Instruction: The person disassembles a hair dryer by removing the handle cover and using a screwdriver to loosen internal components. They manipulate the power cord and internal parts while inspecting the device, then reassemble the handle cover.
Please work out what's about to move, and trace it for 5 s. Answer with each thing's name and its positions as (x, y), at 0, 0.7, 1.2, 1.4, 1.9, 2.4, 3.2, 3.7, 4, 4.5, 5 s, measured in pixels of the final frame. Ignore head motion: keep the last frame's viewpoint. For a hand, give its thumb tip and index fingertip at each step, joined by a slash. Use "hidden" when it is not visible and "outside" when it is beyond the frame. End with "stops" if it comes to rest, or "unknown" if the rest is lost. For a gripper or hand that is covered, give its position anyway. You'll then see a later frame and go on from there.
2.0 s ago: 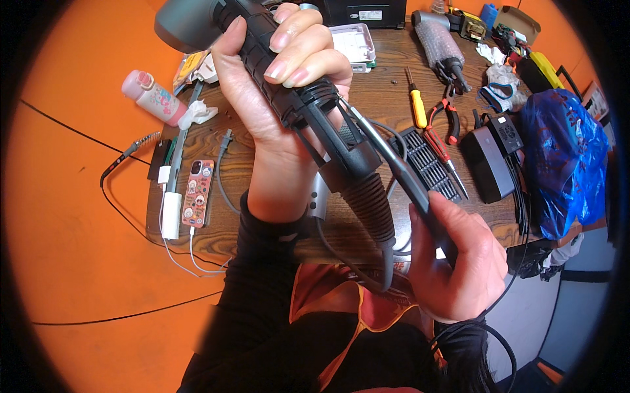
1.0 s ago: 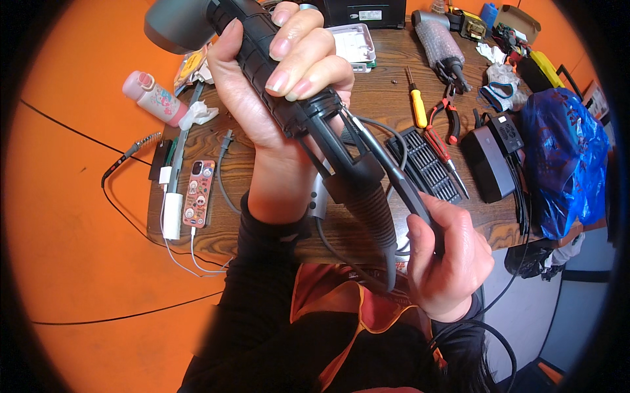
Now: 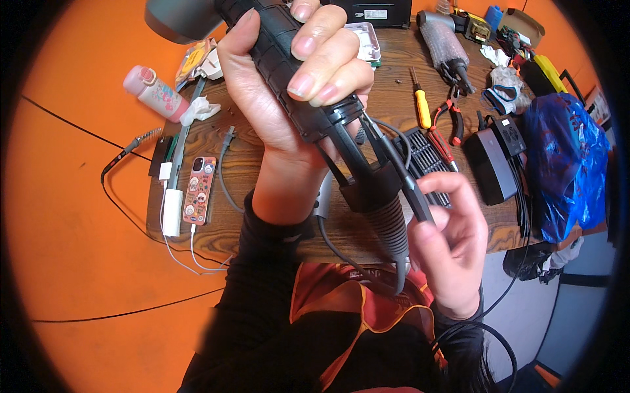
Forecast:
grey hair dryer with black inner handle: (287, 71) (282, 70) (280, 72) (272, 72) (282, 75) (285, 73) (314, 75) (315, 73) (344, 81) (337, 74) (355, 81)
dark grey precision screwdriver: (407, 184) (407, 185) (411, 185) (411, 184) (413, 184) (411, 178) (424, 193) (425, 188) (431, 205) (428, 192) (436, 203)
left hand: (252, 16)/(285, 28) (235, 22)/(296, 12) (232, 23)/(297, 15) (223, 26)/(287, 19) (230, 13)/(309, 12) (227, 18)/(296, 19) (288, 23)/(340, 27) (283, 24)/(323, 36) (327, 32)/(372, 38) (316, 22)/(352, 34) (339, 38)/(376, 43)
right hand: (423, 219)/(416, 210) (413, 217)/(435, 205) (437, 202)/(425, 196) (405, 207)/(431, 183) (415, 212)/(424, 180) (412, 198)/(424, 165) (449, 204)/(424, 185) (431, 207)/(446, 196) (449, 220)/(435, 214) (429, 209)/(440, 195) (457, 212)/(441, 201)

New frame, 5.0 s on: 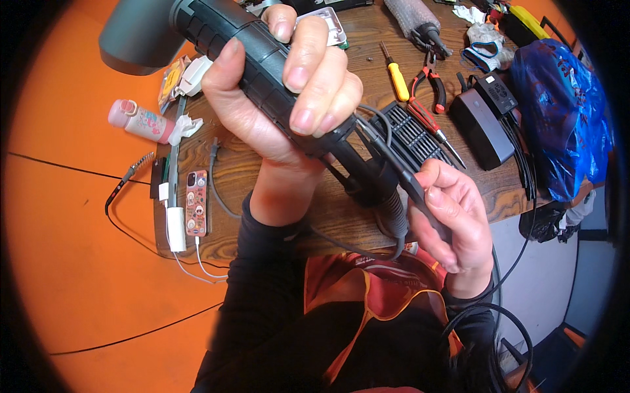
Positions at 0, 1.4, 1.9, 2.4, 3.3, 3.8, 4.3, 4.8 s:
grey hair dryer with black inner handle: (266, 79) (253, 69) (284, 67) (274, 74) (243, 85) (256, 72) (249, 121) (270, 135)
dark grey precision screwdriver: (408, 181) (397, 151) (390, 156) (389, 160) (392, 161) (384, 141) (450, 109) (375, 144)
left hand: (232, 46)/(281, 33) (216, 30)/(233, 45) (270, 21)/(275, 35) (243, 26)/(256, 45) (201, 49)/(224, 68) (216, 34)/(240, 46) (231, 100)/(255, 98) (283, 124)/(288, 126)
right hand: (433, 188)/(414, 177) (425, 189)/(426, 156) (414, 195)/(416, 168) (415, 202)/(419, 173) (423, 191)/(401, 158) (413, 157)/(390, 143) (450, 127)/(441, 120) (370, 151)/(374, 141)

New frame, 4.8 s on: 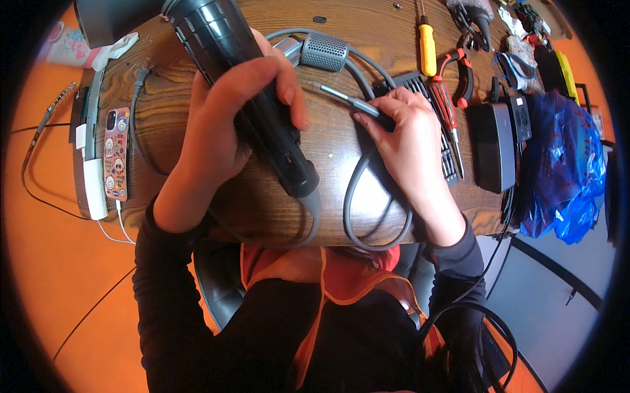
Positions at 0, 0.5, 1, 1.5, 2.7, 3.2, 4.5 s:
grey hair dryer with black inner handle: (236, 74) (284, 76) (376, 95) (365, 95) (376, 111) stops
dark grey precision screwdriver: (374, 112) (415, 79) (488, 64) (452, 66) (425, 81) (505, 118) (480, 116)
tiny metal screw: hidden hidden hidden (405, 96) (396, 108) (385, 80) (394, 92)
left hand: (268, 60)/(272, 62) (319, 78)/(315, 76) (407, 91)/(395, 102) (382, 105)/(362, 103) (377, 112)/(380, 108) (371, 82)/(377, 83) (381, 93)/(391, 87)
right hand: (365, 119)/(374, 108) (406, 93)/(410, 92) (463, 80)/(459, 78) (418, 99)/(424, 80) (402, 109)/(422, 83) (512, 114)/(510, 70) (505, 121)/(476, 93)

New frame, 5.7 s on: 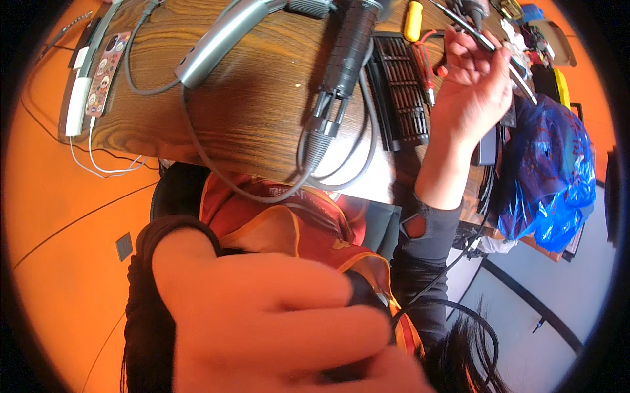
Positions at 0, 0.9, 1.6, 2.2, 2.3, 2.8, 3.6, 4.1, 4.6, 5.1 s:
left hand: (360, 391)/(369, 379) (402, 368)/(414, 353) (399, 361)/(409, 348) (409, 356)/(419, 342) (424, 339)/(434, 324) (463, 317)/(472, 302) (444, 285)/(448, 270) (407, 313)/(413, 297) (411, 322)/(418, 307) (421, 266)/(421, 253)

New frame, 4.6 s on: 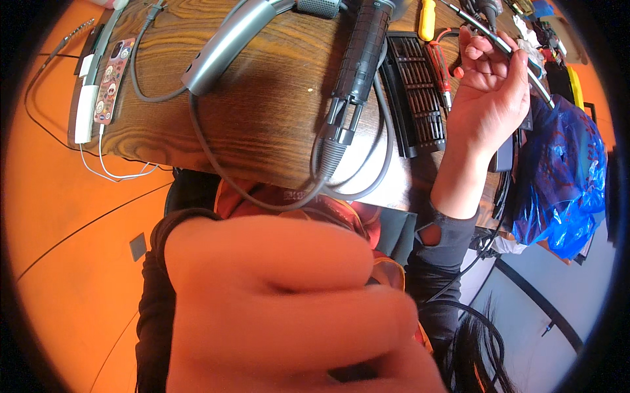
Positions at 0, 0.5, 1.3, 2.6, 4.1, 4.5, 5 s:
grey hair dryer with black inner handle: (363, 51) (363, 51) (358, 38) outside outside outside outside
dark grey precision screwdriver: (502, 45) (503, 46) (502, 64) (477, 58) (531, 104) (496, 45) (517, 44)
tiny metal screw: hidden hidden (443, 5) outside (479, 40) outside outside
left hand: (420, 342)/(428, 328) (434, 289)/(434, 275) (387, 34)/(358, 31) outside outside outside outside
right hand: (525, 62)/(496, 35) (527, 62)/(498, 34) (517, 69)/(497, 47) (525, 153)/(525, 106) (584, 199)/(565, 146) (553, 122)/(549, 105) (562, 134)/(550, 88)

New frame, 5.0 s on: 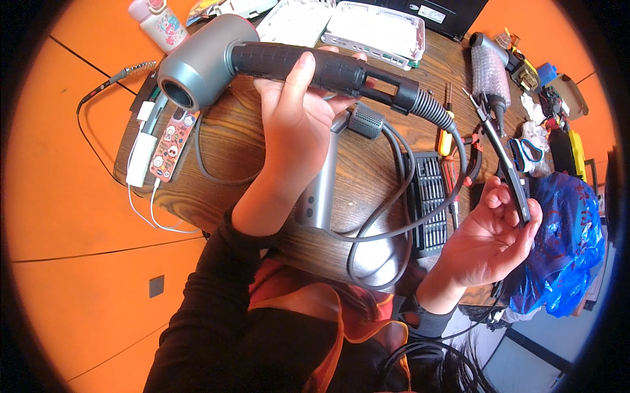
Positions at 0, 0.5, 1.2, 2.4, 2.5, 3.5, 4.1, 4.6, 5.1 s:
grey hair dryer with black inner handle: (281, 65) (257, 73) (275, 65) (246, 96) (246, 96) (259, 98) stops
dark grey precision screwdriver: (508, 167) (499, 165) (497, 167) (409, 205) (406, 205) (380, 204) (373, 202) stops
tiny metal screw: (464, 89) (449, 87) (444, 88) (321, 158) (318, 160) (293, 144) stops
left hand: (295, 56)/(319, 43) (260, 59)/(260, 42) (315, 66)/(311, 44) (207, 63)/(234, 65) (208, 63)/(234, 67) (230, 63)/(242, 80) (233, 63)/(241, 82) (235, 62)/(243, 82) (240, 61)/(246, 63)
right hand: (535, 233)/(530, 198) (532, 227)/(522, 192) (530, 220)/(519, 191) (479, 265)/(470, 226) (477, 267)/(467, 228) (422, 270)/(426, 222) (418, 272)/(421, 220) (414, 275)/(418, 220) (412, 278)/(417, 223)

